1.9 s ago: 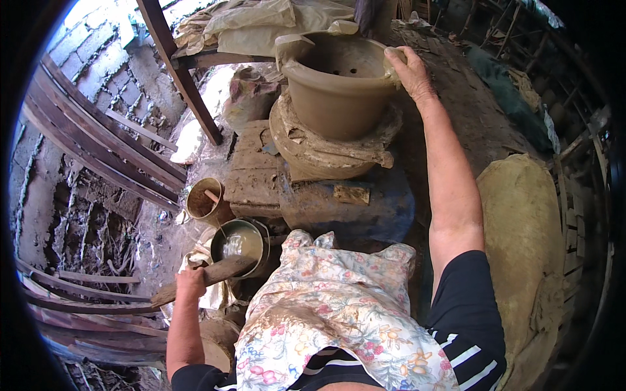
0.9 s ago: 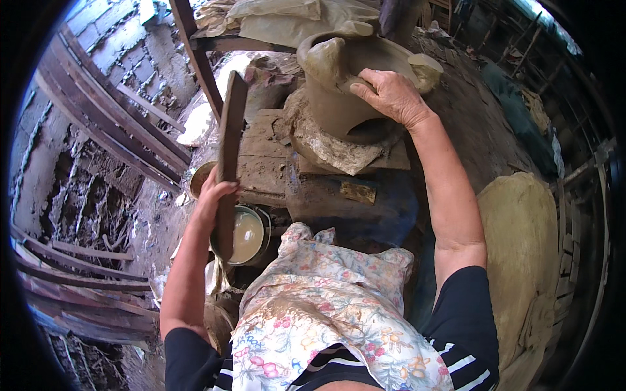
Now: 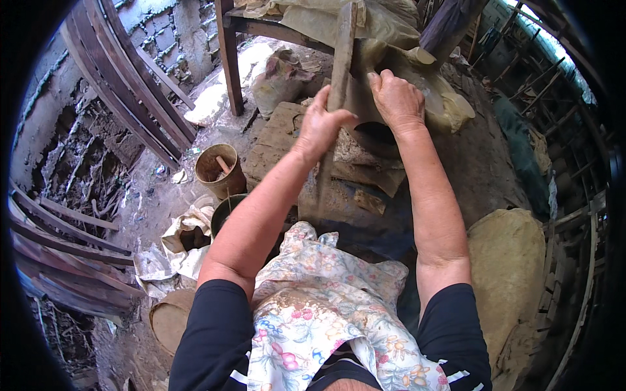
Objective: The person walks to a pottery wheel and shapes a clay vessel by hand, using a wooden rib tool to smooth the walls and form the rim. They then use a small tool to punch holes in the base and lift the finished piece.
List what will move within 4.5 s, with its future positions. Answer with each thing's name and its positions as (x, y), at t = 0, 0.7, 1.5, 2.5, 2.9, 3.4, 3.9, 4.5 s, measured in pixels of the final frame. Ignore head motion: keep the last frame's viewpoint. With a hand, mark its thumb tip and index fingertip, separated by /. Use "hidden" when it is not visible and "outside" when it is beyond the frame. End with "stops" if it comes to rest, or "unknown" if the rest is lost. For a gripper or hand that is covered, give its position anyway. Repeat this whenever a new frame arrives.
long wooden paddle: (335, 106) (336, 118) (334, 130) (327, 32) (354, 38) (352, 36) (370, 31) hidden
left hand: (352, 117)/(337, 90) (347, 125)/(328, 103) (349, 131)/(332, 111) (267, 66)/(299, 39) (287, 52)/(315, 28) (279, 55)/(311, 29) outside outside

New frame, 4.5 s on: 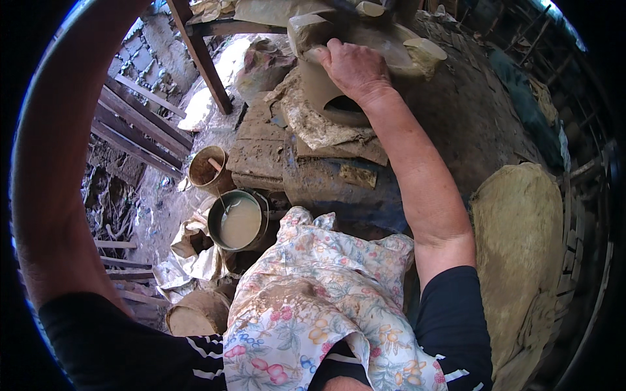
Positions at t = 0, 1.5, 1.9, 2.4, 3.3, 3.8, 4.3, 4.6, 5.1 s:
clay stove pot: (360, 63) (347, 62) (355, 62) (355, 60) (364, 62) stops
long wooden paddle: hidden (208, 172) (212, 180) (207, 149) stops
sack-covered pottery wheel: (323, 129) (311, 126) (320, 126) (358, 137) (347, 135) (344, 136) stops
left hand: outside (213, 193)/(199, 190) (220, 185)/(210, 180) (334, 88)/(316, 43) (330, 72)/(341, 31) (319, 66)/(342, 36) (300, 65)/(324, 28) (300, 67)/(320, 31) (295, 70)/(292, 44)
right hand: (318, 51)/(334, 54) (367, 55)/(372, 50) (399, 58)/(400, 51) (408, 113)/(415, 107) (401, 112)/(410, 104) (400, 112)/(409, 105) (397, 113)/(409, 105) (394, 114)/(408, 106) (376, 130)/(392, 117)

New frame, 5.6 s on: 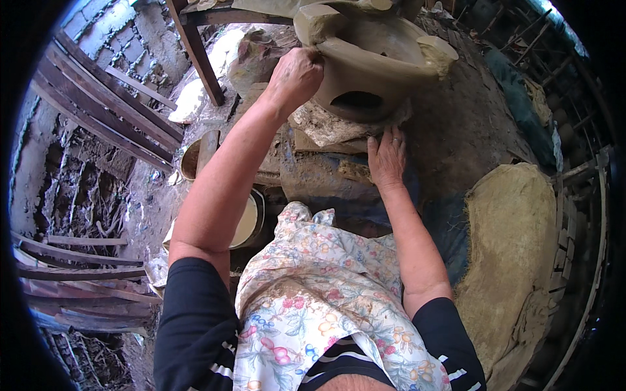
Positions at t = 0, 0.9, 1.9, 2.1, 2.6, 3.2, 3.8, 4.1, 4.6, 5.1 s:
left hand: (317, 68)/(320, 67) (333, 19)/(303, 27) (326, 87)/(351, 38) (317, 78)/(353, 37) (302, 56)/(345, 26) (307, 61)/(345, 25) (344, 98)/(365, 45) (308, 35)/(298, 31) (342, 28)/(309, 50) (302, 97)/(301, 103)
right hand: (369, 141)/(386, 127) (352, 142)/(386, 127) (397, 133)/(406, 115) stops

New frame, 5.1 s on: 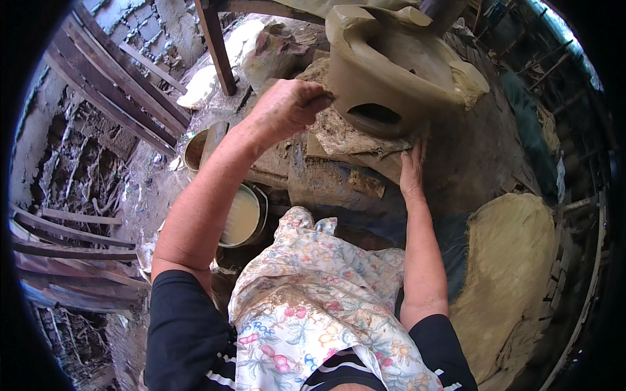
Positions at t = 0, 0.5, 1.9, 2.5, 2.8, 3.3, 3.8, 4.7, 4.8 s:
clay stove pot: (399, 72) (399, 72) (394, 63) (404, 66) (400, 69) (400, 69) (403, 59) (398, 64) (399, 68)
sack-covered pottery wheel: (356, 139) (363, 145) (360, 147) (351, 135) (355, 133) (366, 134) (371, 143) (364, 141) (356, 139)
left hand: (324, 103)/(321, 108) (344, 90)/(347, 45) (415, 63)/(402, 13) (371, 41)/(352, 51) (272, 153)/(270, 160) (243, 218)/(243, 220) (369, 78)/(363, 40) (359, 63)/(343, 64) (340, 41)/(323, 40)
right hand: (404, 152)/(418, 137) (413, 150)/(425, 131) (416, 152)/(425, 135) (408, 153)/(422, 138) (412, 153)/(425, 137) (422, 152)/(432, 136) (419, 151)/(430, 132) (408, 151)/(422, 134) (407, 151)/(421, 134)

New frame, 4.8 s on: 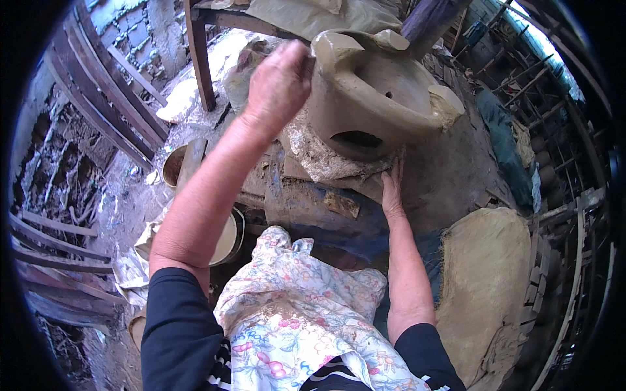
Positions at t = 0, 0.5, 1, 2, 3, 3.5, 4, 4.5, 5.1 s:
clay stove pot: (379, 94) (386, 97) (403, 104) (389, 95) (379, 97) (377, 97) (379, 95) (375, 92) (358, 83)
sack-covered pottery wheel: (333, 160) (323, 162) (321, 160) (344, 162) (337, 162) (336, 161) (328, 146) (330, 148) (322, 141)
left hand: (325, 66)/(308, 64) (373, 74)/(357, 62) (388, 94)/(369, 63) (375, 137)/(383, 80) (335, 115)/(358, 67) (317, 114)/(342, 61) (292, 83)/(308, 46) (303, 82)/(302, 46) (293, 73)/(292, 48)
right hand: (382, 172)/(397, 155) (382, 173)/(396, 156) (379, 173)/(394, 157) (383, 162)/(400, 149) (373, 167)/(395, 157) (369, 168)/(393, 158) (346, 158)/(370, 148) (338, 157)/(367, 147) (325, 154)/(355, 143)

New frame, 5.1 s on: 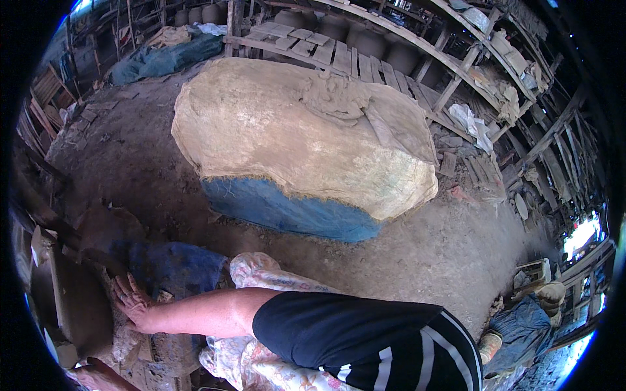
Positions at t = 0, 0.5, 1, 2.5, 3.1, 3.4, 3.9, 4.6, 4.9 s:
clay stove pot: (66, 301) (66, 303) (66, 305) (70, 299) (68, 315) (68, 315) (68, 315) (69, 308) (66, 313)
right hand: (128, 329)/(113, 297) (130, 336)/(115, 310) (133, 338)/(118, 319) (136, 339)/(117, 317) (146, 338)/(125, 320) (143, 333)/(126, 319) (132, 309)/(116, 279) (135, 319)/(117, 292) (133, 315)/(117, 289)

